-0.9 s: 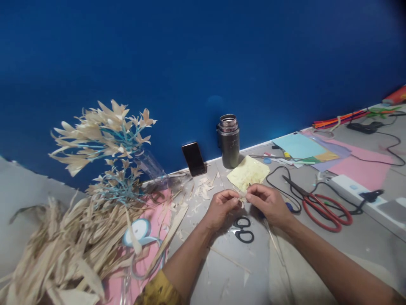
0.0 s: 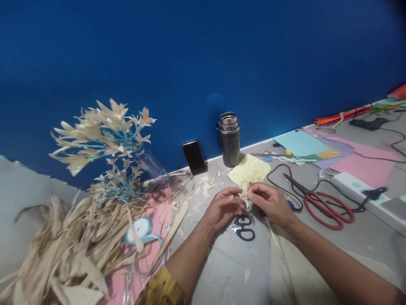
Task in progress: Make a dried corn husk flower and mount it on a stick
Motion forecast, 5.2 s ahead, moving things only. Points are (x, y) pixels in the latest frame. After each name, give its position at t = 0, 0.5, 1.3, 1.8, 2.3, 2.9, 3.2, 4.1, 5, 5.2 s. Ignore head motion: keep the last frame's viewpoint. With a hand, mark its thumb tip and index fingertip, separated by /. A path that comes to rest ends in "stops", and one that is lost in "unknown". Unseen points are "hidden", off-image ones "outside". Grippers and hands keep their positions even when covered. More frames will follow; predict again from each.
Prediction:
left hand: (238, 197)/(240, 193) (226, 184)/(226, 184) (207, 184)/(211, 195) (239, 202)/(233, 204) (243, 204)/(242, 204) (241, 203)/(237, 202) (243, 206)/(241, 202) (242, 205)/(237, 203) (240, 207)/(234, 202) (239, 205)/(234, 202)

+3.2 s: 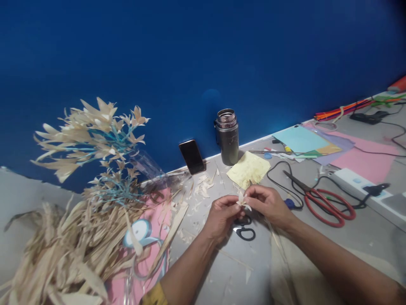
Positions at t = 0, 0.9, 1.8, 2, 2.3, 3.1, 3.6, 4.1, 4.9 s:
small corn husk flower: (242, 202) (241, 202) (239, 200) (238, 201) (238, 200) (238, 205) (240, 209) (241, 212) (244, 211)
left hand: (243, 207)/(241, 202) (241, 206)/(237, 203) (240, 207)/(234, 202) (239, 206)/(233, 202) (239, 207)/(235, 204) (239, 210)/(234, 206) (242, 214)/(237, 210) (242, 215)/(238, 213) (244, 213)/(239, 209)
right hand: (242, 198)/(246, 203) (242, 200)/(246, 205) (242, 201)/(246, 205) (242, 201)/(244, 206) (246, 198)/(243, 198) (242, 210)/(241, 204) (243, 213)/(245, 213) (241, 213)/(245, 213) (246, 207)/(249, 211)

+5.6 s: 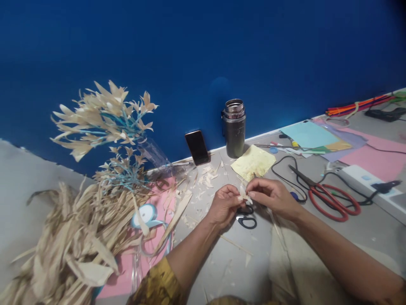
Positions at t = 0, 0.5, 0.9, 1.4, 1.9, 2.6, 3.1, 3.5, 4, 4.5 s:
small corn husk flower: (244, 196) (244, 197) (252, 187) (248, 194) (248, 200) (242, 193) (241, 197) (242, 200) (243, 199) (238, 196)
left hand: (246, 199)/(237, 195) (247, 201)/(241, 198) (236, 187)/(240, 192) (251, 199)/(246, 199) (250, 202)/(245, 202) (248, 201)/(242, 199) (245, 203)/(243, 203) (246, 204)/(247, 209) (247, 206)/(246, 207) (239, 200)/(241, 203)
right hand: (249, 194)/(248, 195) (249, 197)/(251, 200) (254, 185)/(256, 189) (249, 190)/(252, 193) (249, 192)/(251, 196) (250, 199)/(252, 201) (246, 204)/(249, 202) (245, 205)/(247, 203) (246, 205)/(246, 203) (246, 202)/(246, 205)

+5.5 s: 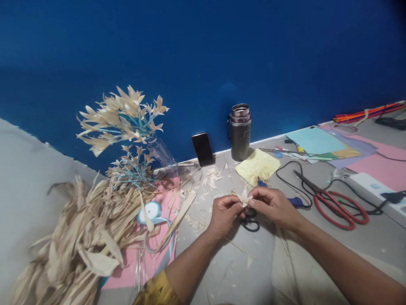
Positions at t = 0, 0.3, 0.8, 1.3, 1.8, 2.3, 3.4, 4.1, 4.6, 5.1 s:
small corn husk flower: (244, 198) (244, 197) (243, 198) (243, 197) (246, 200) (236, 194) (190, 175) (198, 181) (213, 190) (222, 193)
left hand: (248, 204)/(247, 207) (249, 204)/(248, 207) (249, 204)/(248, 210) (247, 202)/(247, 207) (245, 199)/(246, 201) (242, 200)/(240, 201) (196, 178)/(195, 180) (201, 183)/(202, 189) (216, 197)/(216, 198) (226, 199)/(226, 200)
right hand: (249, 201)/(250, 205) (250, 203)/(251, 205) (250, 205)/(249, 204) (248, 203)/(248, 203) (250, 197)/(253, 204) (253, 195)/(252, 200) (248, 184)/(250, 190) (223, 168)/(227, 167) (230, 199)/(236, 204) (236, 198)/(236, 196)

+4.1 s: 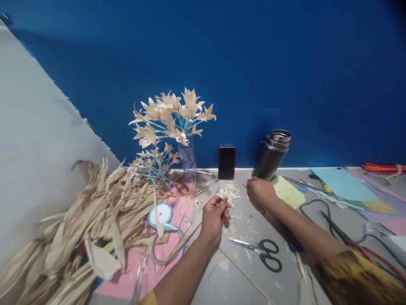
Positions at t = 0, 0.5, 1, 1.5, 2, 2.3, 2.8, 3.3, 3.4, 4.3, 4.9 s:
small corn husk flower: (224, 195) (245, 211) (252, 217) (254, 218) (256, 224) (254, 224) (254, 223) (263, 229) (265, 225) (253, 225) (255, 228)
left hand: (228, 199)/(225, 204) (252, 221)/(246, 220) (257, 225)/(254, 225) (261, 228)/(254, 229) (261, 226)/(257, 230) (260, 226)/(256, 230) (256, 225)/(253, 227) (263, 234)/(260, 225) (263, 235)/(258, 219) (253, 220)/(249, 233) (257, 225)/(254, 236)
right hand: (244, 187)/(247, 186) (263, 226)/(267, 234) (268, 227)/(265, 224) (269, 228)/(267, 230) (276, 228)/(267, 229) (271, 224)/(261, 222) (266, 222)/(262, 227) (268, 224)/(268, 234) (270, 222)/(270, 232) (262, 230)/(261, 238) (263, 235)/(259, 238)

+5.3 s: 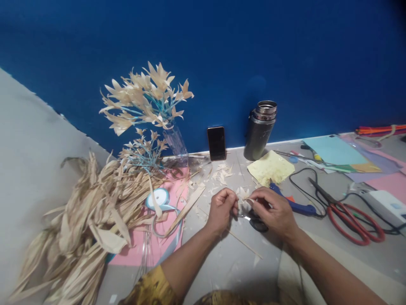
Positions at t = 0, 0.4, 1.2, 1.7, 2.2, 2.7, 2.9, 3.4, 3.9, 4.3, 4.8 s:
small corn husk flower: (243, 200) (243, 199) (226, 220) (222, 240) (218, 223) (199, 194) (195, 192) (189, 211) (202, 210) (215, 227) (237, 246)
thin wooden stick: (240, 241) (240, 241) (240, 241) (240, 241) (240, 241) (240, 241) (229, 228) (233, 219) stops
left hand: (238, 193)/(236, 200) (248, 203)/(242, 204) (222, 219)/(224, 221) (221, 243)/(220, 239) (217, 229)/(215, 227) (207, 201)/(206, 209) (199, 197)/(197, 205) (191, 215)/(191, 222) (203, 215)/(203, 219) (217, 230)/(213, 235) (236, 253)/(234, 255)
right hand: (252, 199)/(249, 203) (250, 200)/(249, 204) (247, 208)/(247, 213) (248, 209)/(249, 213) (245, 215)/(245, 220) (238, 244)/(241, 240) (240, 231)/(241, 236) (244, 218)/(248, 225) (267, 199)/(272, 205) (262, 225)/(265, 228) (243, 245)/(244, 247)

